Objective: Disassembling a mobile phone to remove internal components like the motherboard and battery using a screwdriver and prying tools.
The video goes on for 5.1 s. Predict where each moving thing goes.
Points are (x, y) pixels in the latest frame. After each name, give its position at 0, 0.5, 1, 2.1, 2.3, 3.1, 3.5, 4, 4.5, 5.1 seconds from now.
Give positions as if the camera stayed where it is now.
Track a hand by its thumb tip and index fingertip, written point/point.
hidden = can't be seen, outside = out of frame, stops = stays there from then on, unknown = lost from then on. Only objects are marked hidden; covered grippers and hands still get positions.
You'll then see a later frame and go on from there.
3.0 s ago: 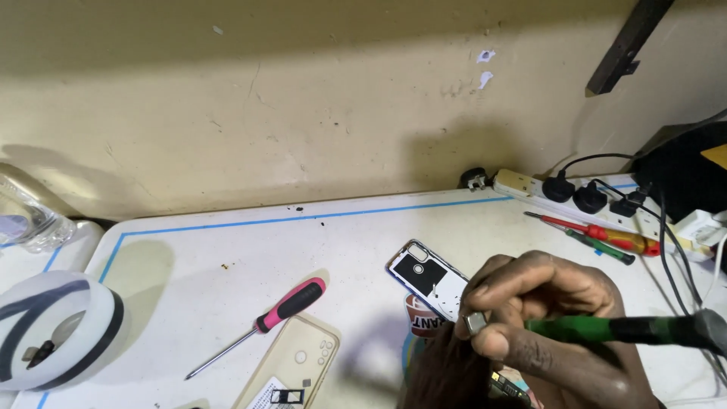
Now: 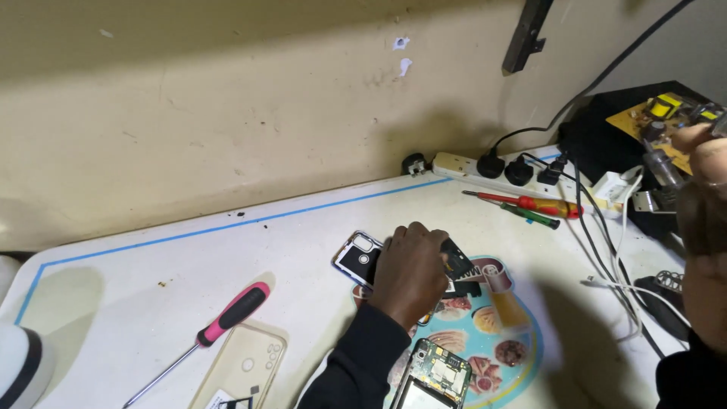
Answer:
green and black precision screwdriver: hidden hidden hidden (609, 287) (611, 287) (615, 295) (620, 300) (616, 292) stops
small metal speaker component: hidden hidden (681, 145) (468, 258) (471, 257) stops
black plastic speaker housing: hidden hidden (454, 238) (420, 260) (422, 259) (439, 272) (434, 267) (437, 264) (439, 264) (436, 270)
left hand: (441, 259)/(441, 252) (464, 294)/(456, 270) (456, 251)/(461, 210) (449, 275)/(458, 207) (451, 277)/(459, 206) (462, 276)/(477, 207) (453, 269)/(469, 211) (461, 273)/(465, 220) (459, 265)/(468, 239) (459, 270)/(465, 220)

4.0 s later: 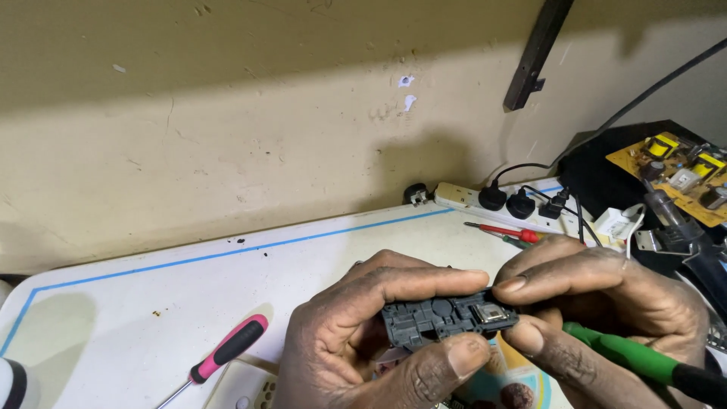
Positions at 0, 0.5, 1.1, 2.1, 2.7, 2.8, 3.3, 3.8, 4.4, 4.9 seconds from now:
green and black precision screwdriver: (636, 357) (630, 356) (631, 356) (630, 363) (637, 338) (635, 338) (633, 345) (521, 306) (522, 306) (517, 301)
small metal speaker component: (490, 312) (493, 313) (487, 311) (485, 323) (497, 317) (497, 318) (477, 303) (451, 291) (427, 280) (427, 279)
black plastic speaker housing: (449, 318) (451, 319) (448, 324) (444, 325) (472, 331) (472, 331) (444, 318) (416, 252) (378, 259) (379, 256)
left hand: (478, 339)/(479, 277) (475, 328)/(483, 299) (477, 339)/(481, 282) (466, 322)/(474, 290) (486, 347)/(491, 300) (491, 348)/(491, 299) (473, 326)/(464, 280) (385, 261)/(417, 261) (389, 264)/(392, 234) (389, 264)/(390, 234)
right hand: (521, 328)/(514, 293) (521, 322)/(511, 297) (510, 330)/(506, 275) (512, 343)/(508, 281) (529, 302)/(508, 288) (530, 301)/(509, 287) (517, 305)/(499, 272) (443, 290)/(419, 248) (422, 265)/(407, 228) (436, 280)/(430, 254)

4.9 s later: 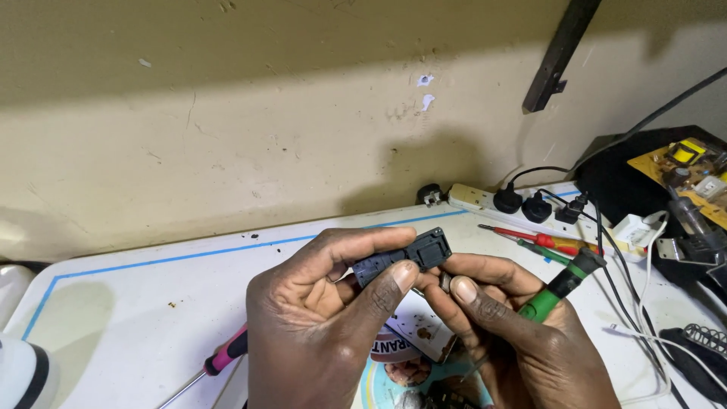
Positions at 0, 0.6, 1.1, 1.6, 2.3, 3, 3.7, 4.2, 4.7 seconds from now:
green and black precision screwdriver: (538, 307) (543, 306) (544, 303) (536, 300) (547, 306) (541, 314) (563, 310) (575, 307) (584, 295)
small metal speaker component: (445, 282) (449, 275) (452, 276) (443, 275) (445, 271) (442, 275) (465, 279) (470, 277) hidden
black plastic speaker housing: (402, 257) (405, 261) (404, 261) (403, 261) (405, 266) (415, 274) (430, 284) (424, 289) (451, 293)
left hand: (413, 265)/(414, 235) (414, 268)/(419, 239) (414, 266)/(418, 237) (412, 267)/(417, 239) (415, 268)/(423, 245) (422, 278)/(439, 256) (436, 283)/(451, 269) (445, 287)/(452, 266) (453, 304)/(463, 270)
right hand: (454, 283)/(448, 256) (461, 292)/(452, 258) (461, 290)/(459, 260) (458, 296)/(451, 262) (458, 272)/(451, 261) (456, 274)/(457, 260) (464, 287)/(478, 264) (482, 277)/(457, 256) (486, 280)/(476, 271)

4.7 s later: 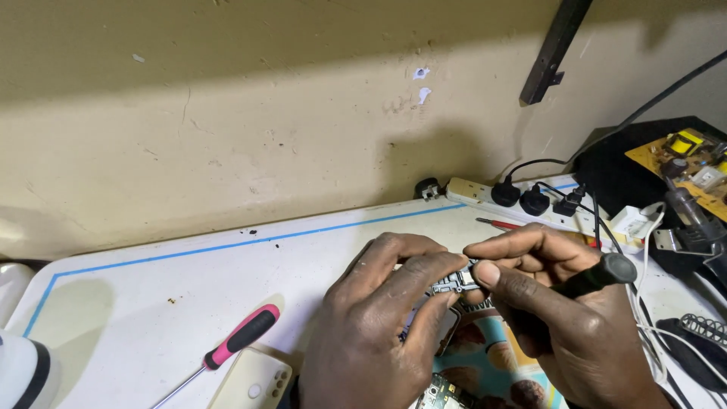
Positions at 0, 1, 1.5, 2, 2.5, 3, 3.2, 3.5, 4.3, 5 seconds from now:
green and black precision screwdriver: (582, 283) (588, 291) (603, 311) (613, 324) (599, 282) (483, 272) (479, 277) (479, 284) (489, 289) (489, 289)
black plastic speaker housing: (450, 282) (431, 275) (436, 287) (454, 302) (456, 299) (443, 293) (425, 287) (407, 292) (419, 322) (371, 341)
left hand: (452, 292)/(461, 258) (457, 281)/(462, 289) (471, 288)/(470, 273) (469, 288)/(477, 281) (461, 287)/(474, 278) (453, 283)/(465, 274) (445, 291)/(449, 280) (425, 297)/(432, 291) (429, 331)/(436, 319) (375, 329)/(383, 337)
right hand: (484, 270)/(475, 261) (489, 280)/(483, 287) (498, 285)/(489, 275) (505, 298)/(494, 278) (508, 274)/(491, 260) (479, 274)/(473, 266) (476, 282)/(476, 274) (490, 287)/(486, 272) (441, 348)/(424, 301) (462, 334)/(441, 306)

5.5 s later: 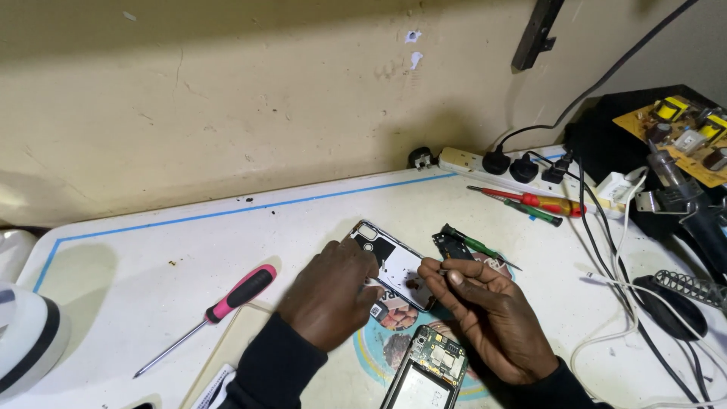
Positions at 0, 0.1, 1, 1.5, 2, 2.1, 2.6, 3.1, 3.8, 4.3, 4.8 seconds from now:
small metal speaker component: (442, 272) (445, 269) (461, 259) (427, 287) (425, 304) (425, 307) (423, 325) (428, 290) (409, 287) (422, 289) hidden
black plastic speaker housing: (374, 306) (372, 305) (356, 295) stops
opened phone with exposed motherboard and battery: (426, 381) (426, 381) (448, 367) (388, 334) (385, 334) (382, 333) (375, 328) (360, 319) (375, 327) (390, 338) (402, 341)
left hand: (378, 289)/(372, 283) (391, 302)/(378, 302) (465, 398)/(435, 358) (399, 299)/(405, 279) (396, 326)/(400, 291) (391, 332)/(401, 289) (374, 320)/(393, 278) (354, 303)/(374, 264) (382, 327)/(394, 277) (404, 330)/(407, 291) (415, 331)/(414, 299)
right hand: (452, 281)/(442, 266) (457, 281)/(449, 264) (472, 275)/(472, 258) (438, 291)/(436, 281) (418, 317)/(418, 308) (415, 328)/(415, 320) (419, 329)/(412, 326) (436, 293)/(430, 287) (415, 297)/(415, 293) (434, 291)/(426, 280) (422, 305)/(429, 295)

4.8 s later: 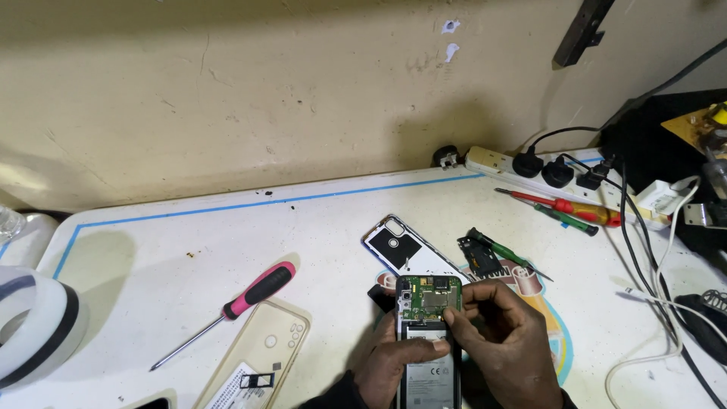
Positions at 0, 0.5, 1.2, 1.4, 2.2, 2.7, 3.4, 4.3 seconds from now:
small metal speaker component: hidden hidden (462, 295) (458, 299) (467, 292) (467, 294) (466, 296) (517, 274)
opened phone with exposed motherboard and battery: (429, 351) (427, 351) (446, 360) (450, 363) (449, 363) (447, 365) (441, 358) (434, 356)
left hand: (443, 341)/(440, 305) (442, 343)/(449, 306) (453, 317)/(465, 303) (461, 323)/(473, 317) (462, 317)/(471, 308) (460, 324)/(470, 311) (448, 313)/(473, 322) (435, 305)/(460, 325)
right hand: (450, 313)/(458, 303) (465, 302)/(455, 306) (473, 300)/(463, 285) (469, 304)/(463, 295) (483, 292)/(470, 290) (464, 305)/(465, 310) (476, 302)/(466, 292) (524, 277)/(523, 275)

